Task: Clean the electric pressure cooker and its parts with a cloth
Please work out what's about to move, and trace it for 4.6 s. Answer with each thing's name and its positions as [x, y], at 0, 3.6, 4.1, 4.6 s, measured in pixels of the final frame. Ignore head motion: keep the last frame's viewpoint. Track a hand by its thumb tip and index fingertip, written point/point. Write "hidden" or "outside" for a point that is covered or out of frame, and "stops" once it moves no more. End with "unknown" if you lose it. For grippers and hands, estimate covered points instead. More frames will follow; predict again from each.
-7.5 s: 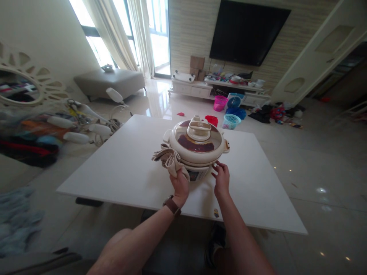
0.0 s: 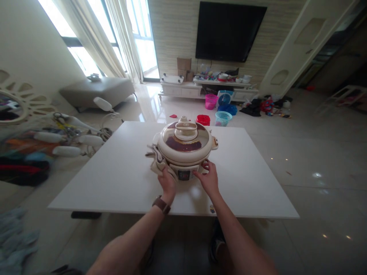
beige patterned cloth: [159, 163] [157, 151] [174, 145] [155, 159]
left hand: [165, 163]/[166, 163] [168, 157]/[165, 150] [186, 161]/[184, 148] [152, 156]/[157, 155]
right hand: [193, 169]/[202, 164] [202, 164]/[204, 164] [203, 165]/[205, 165] [207, 172]/[209, 171]

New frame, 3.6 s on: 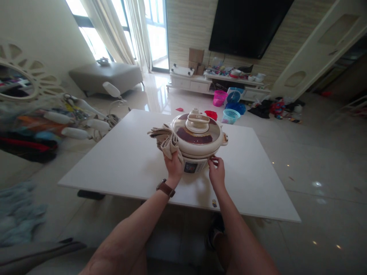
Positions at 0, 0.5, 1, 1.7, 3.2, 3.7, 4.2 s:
beige patterned cloth: [167, 142] [185, 138] [163, 150] [203, 191] [224, 158] [220, 162] hidden
left hand: [177, 149]/[174, 143] [196, 155]/[195, 141] [161, 148]/[165, 146] [189, 173]/[204, 179] [174, 158]/[176, 159] [172, 153]/[172, 149] [172, 150]/[172, 145]
right hand: [210, 160]/[211, 161] [210, 161]/[212, 162] [214, 169]/[216, 168] [224, 197]/[207, 185] [212, 162]/[214, 158] [211, 162]/[211, 159] unknown

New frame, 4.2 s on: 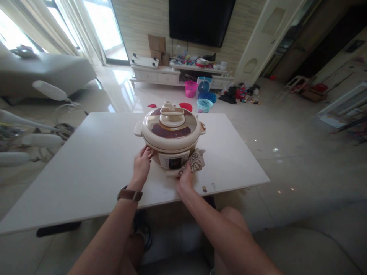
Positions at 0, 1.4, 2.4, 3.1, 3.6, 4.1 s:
beige patterned cloth: hidden [180, 155] [178, 156] [187, 126] [207, 138] [203, 147]
left hand: [151, 149]/[150, 144] [149, 150]/[150, 144] [140, 152]/[141, 148] [150, 152]/[150, 148] [151, 152]/[151, 148] [154, 151]/[153, 147]

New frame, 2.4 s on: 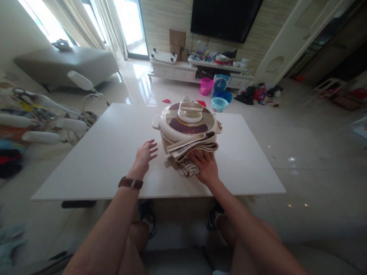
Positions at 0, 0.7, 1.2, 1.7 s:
beige patterned cloth: [190, 153] [204, 123] [222, 139] [216, 147]
left hand: [155, 145]/[156, 141] [164, 146]/[165, 142] [165, 146]/[165, 142] [168, 146]/[167, 141]
right hand: [195, 166]/[188, 154] [201, 139]/[203, 124] [212, 143]/[210, 140] [207, 149]/[207, 145]

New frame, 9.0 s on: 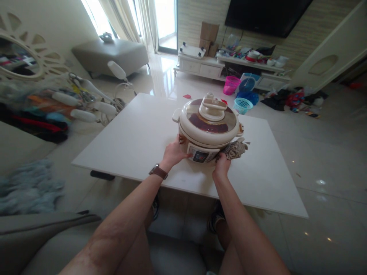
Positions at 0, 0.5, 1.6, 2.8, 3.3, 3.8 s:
beige patterned cloth: [236, 149] [234, 151] [229, 155] hidden [237, 140] [225, 108]
right hand: [220, 154]/[219, 152] [218, 154]/[217, 152] [213, 158]/[213, 155] unknown

